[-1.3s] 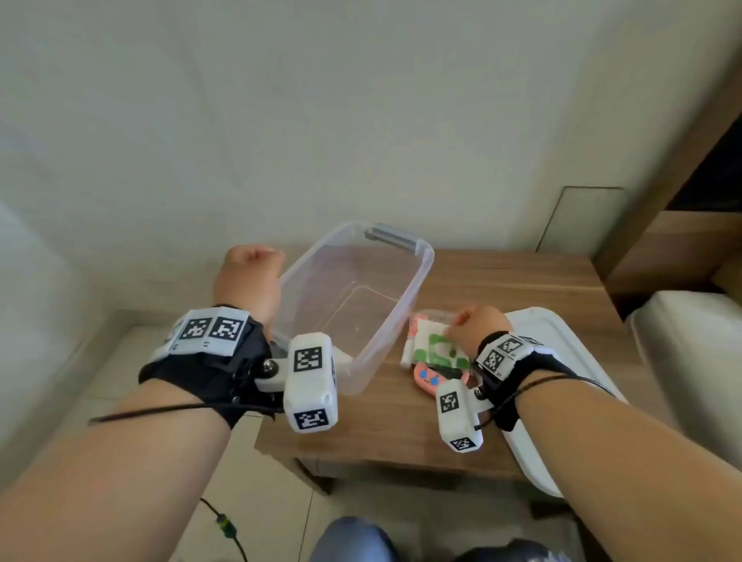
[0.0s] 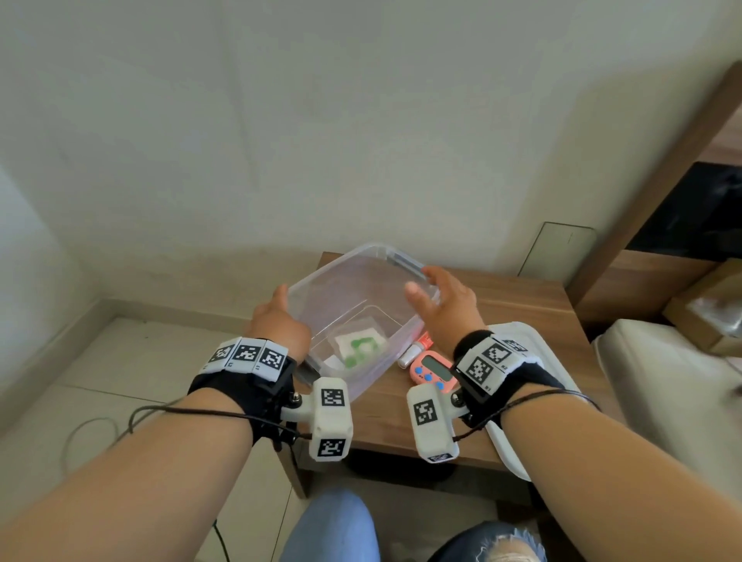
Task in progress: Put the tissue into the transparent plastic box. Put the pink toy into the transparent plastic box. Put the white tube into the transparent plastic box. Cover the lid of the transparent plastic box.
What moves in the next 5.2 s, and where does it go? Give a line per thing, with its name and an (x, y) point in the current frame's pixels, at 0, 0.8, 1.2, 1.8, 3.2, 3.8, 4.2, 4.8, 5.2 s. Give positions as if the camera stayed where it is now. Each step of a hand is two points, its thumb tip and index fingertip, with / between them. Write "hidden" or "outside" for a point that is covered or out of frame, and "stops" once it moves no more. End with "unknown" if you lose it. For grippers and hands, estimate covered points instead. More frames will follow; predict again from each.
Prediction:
pink toy with blue buttons: (434, 371) (435, 360) (418, 278) (386, 332) stops
white tube with orange cap: (415, 350) (415, 350) (415, 350) (415, 350) (374, 307) (365, 344) stops
white lid with gray handle: (536, 388) (536, 388) (536, 388) (536, 388) (536, 388) (536, 388) (536, 388) (539, 372) (511, 288)
right hand: (404, 283)/(421, 268) (428, 370)/(446, 348) (404, 293)/(430, 260) (470, 318)/(475, 304) (391, 288)/(396, 266) (445, 291)/(444, 277) (489, 368)/(526, 358) (478, 369)/(507, 353) (495, 311)/(502, 305)

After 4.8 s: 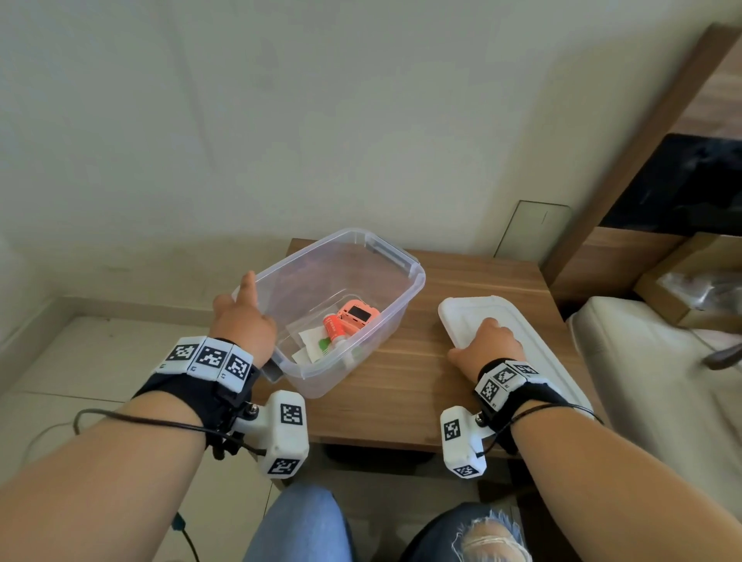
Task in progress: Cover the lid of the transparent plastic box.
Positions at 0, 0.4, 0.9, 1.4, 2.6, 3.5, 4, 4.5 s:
transparent plastic box: (333, 309) (334, 310) (341, 354) (334, 366) (332, 359) (362, 362) (359, 361) (371, 339)
white lid with gray handle: (512, 357) (482, 274) (314, 304) (315, 324) (329, 309) (350, 311) (349, 308) (367, 277)
left hand: (257, 319)/(248, 271) (256, 318)/(250, 272) (255, 304)/(236, 297) (284, 323)/(246, 327) (280, 320)/(248, 297) (273, 305)/(268, 273) (274, 302)/(269, 270) (293, 278)/(290, 249)
right hand: (453, 354)/(482, 336) (467, 295)/(475, 289) (382, 333)/(373, 314) (362, 366)/(361, 344) (349, 353)/(325, 315) (435, 309)/(450, 303) (435, 306)/(436, 294) (446, 288)/(448, 275)

